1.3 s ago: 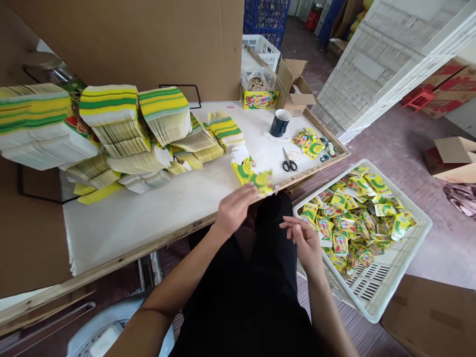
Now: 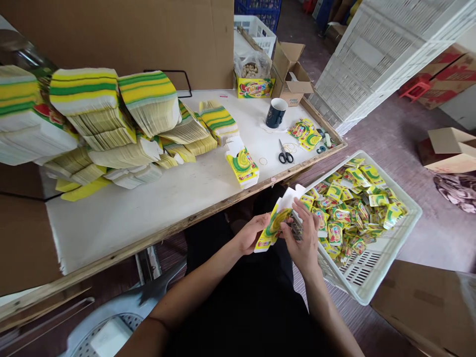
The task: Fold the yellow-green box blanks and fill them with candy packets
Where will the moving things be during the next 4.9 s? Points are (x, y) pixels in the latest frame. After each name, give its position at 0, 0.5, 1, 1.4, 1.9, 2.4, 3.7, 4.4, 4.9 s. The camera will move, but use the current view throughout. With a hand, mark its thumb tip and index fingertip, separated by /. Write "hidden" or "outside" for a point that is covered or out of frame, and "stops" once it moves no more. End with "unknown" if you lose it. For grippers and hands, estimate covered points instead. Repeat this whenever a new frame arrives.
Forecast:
yellow-green box blank: (279, 219) (275, 226) (277, 211) (280, 225) (281, 233) (281, 232) hidden hidden hidden
yellow-green box blank: (241, 162) (241, 162) (241, 162) (241, 162) (241, 162) (241, 162) (287, 198) (270, 212) (276, 213)
left hand: (269, 213)/(285, 218) (276, 220)/(285, 222) (276, 214)/(270, 204) (279, 229)/(277, 211) (280, 230)/(282, 211) (282, 228)/(280, 208) (271, 238)/(281, 229) (269, 213)/(278, 206) (274, 212)/(274, 210)
right hand: (285, 222)/(290, 207) (292, 217)/(294, 213) (281, 218)/(280, 224) (289, 222)/(287, 212) (299, 219)/(290, 213) (283, 221)/(286, 209) (291, 212)/(285, 209) (278, 223)/(278, 217) (282, 219)/(283, 222)

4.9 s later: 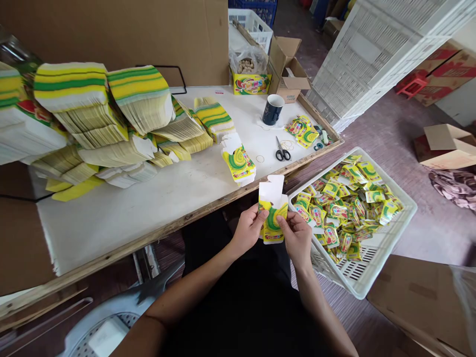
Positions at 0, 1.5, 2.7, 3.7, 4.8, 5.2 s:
yellow-green box blank: (272, 210) (278, 228) hidden hidden hidden hidden
yellow-green box blank: (238, 159) (238, 159) (238, 159) (270, 206) stops
left hand: (270, 210)/(270, 207) (278, 225)/(277, 204) (239, 183)/(243, 178) (260, 221)/(261, 194) (266, 213)/(271, 210) (272, 220)/(260, 200)
right hand: (278, 216)/(279, 219) (280, 218)/(285, 207) (276, 215)/(273, 211) (276, 215)/(278, 208) (271, 218)/(272, 231) (278, 217)/(284, 203)

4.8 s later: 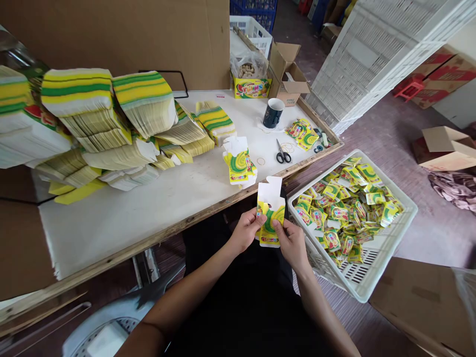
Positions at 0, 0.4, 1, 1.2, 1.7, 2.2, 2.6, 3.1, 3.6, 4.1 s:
yellow-green box blank: (270, 213) (273, 211) (279, 226) (279, 234) (280, 229) (282, 232) hidden hidden hidden hidden
yellow-green box blank: (237, 162) (237, 162) (237, 162) (237, 162) (237, 162) (237, 162) (237, 160) (278, 191) (269, 211) (269, 211)
left hand: (269, 215)/(273, 213) (274, 222)/(262, 202) (279, 237)/(271, 206) (278, 235)/(275, 207) (278, 229)/(281, 207) (284, 231)/(282, 207) (252, 193)/(251, 171) (258, 218)/(272, 207) (262, 207)/(277, 202) (264, 213)/(279, 208)
right hand: (273, 221)/(274, 233) (280, 220)/(285, 205) (287, 220)/(286, 216) (292, 219)/(292, 206) (288, 219)/(288, 215) (290, 218)/(289, 209) (333, 217)/(344, 212) (292, 210)/(288, 205) (278, 221)/(284, 214) (272, 220)/(268, 221)

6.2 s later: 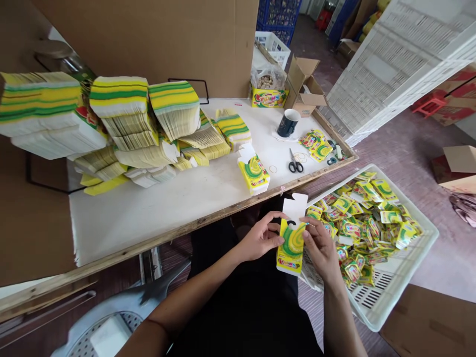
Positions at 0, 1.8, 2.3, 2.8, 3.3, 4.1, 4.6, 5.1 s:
yellow-green box blank: (253, 169) (253, 167) (265, 181) (284, 220) (281, 220) (289, 228) (290, 242) (290, 243)
left hand: (289, 241)/(287, 221) (274, 202)/(271, 180) (260, 207)/(269, 197) (275, 224)/(281, 208) (280, 228)/(289, 220) (285, 234)/(284, 213) (287, 241)/(290, 218) (289, 240)/(289, 217)
right hand: (303, 231)/(299, 224) (347, 228)/(350, 223) (299, 221)/(291, 217) (291, 230)/(295, 222) (287, 230)/(288, 223) (296, 231)/(299, 216) (307, 229)/(299, 220) (293, 231)/(296, 223)

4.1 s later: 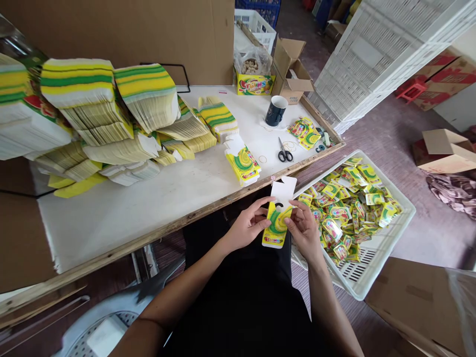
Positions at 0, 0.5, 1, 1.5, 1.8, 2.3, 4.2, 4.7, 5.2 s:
yellow-green box blank: (278, 215) (279, 228) (280, 230) hidden hidden hidden hidden hidden hidden
yellow-green box blank: (242, 160) (242, 160) (242, 160) (242, 160) (244, 158) (288, 194) (280, 222) (277, 222) hidden
left hand: (275, 221)/(274, 201) (277, 228)/(280, 205) (279, 227)/(280, 205) (273, 204)/(274, 182) (246, 182)/(253, 172) (267, 228)/(276, 215) (278, 231)/(274, 201) (276, 223)/(275, 202) (275, 201)/(273, 178)
right hand: (286, 218)/(288, 203) (296, 215)/(289, 207) (283, 218)/(286, 210) (320, 211)/(327, 208) (298, 213)/(297, 211) (291, 212)/(290, 208) unknown

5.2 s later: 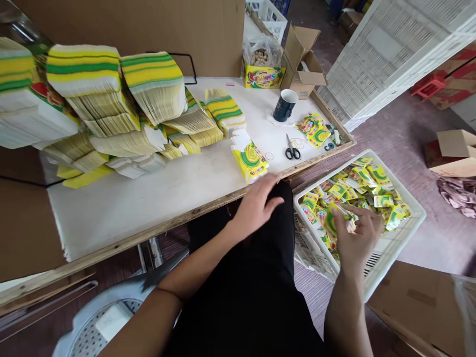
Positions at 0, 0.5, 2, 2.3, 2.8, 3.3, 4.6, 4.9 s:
yellow-green box blank: (250, 157) (250, 159) (285, 214) (288, 223) (289, 232) (286, 226) hidden hidden
yellow-green box blank: hidden hidden (253, 160) (253, 160) (253, 160) (253, 160) (271, 180) (292, 205)
left hand: (282, 201)/(281, 177) (260, 185)/(261, 176) (281, 221)/(269, 196) (280, 225)/(281, 203) (286, 239)/(280, 219) (283, 228)/(284, 209) (265, 204)/(274, 189) (281, 232)/(279, 203)
right hand: (331, 211)/(338, 208) (296, 209)/(293, 207) (288, 220)/(294, 210) (293, 223)/(291, 209) (297, 222)/(292, 222) (292, 222)/(289, 208) (304, 210)/(293, 205) (297, 212)/(300, 208)

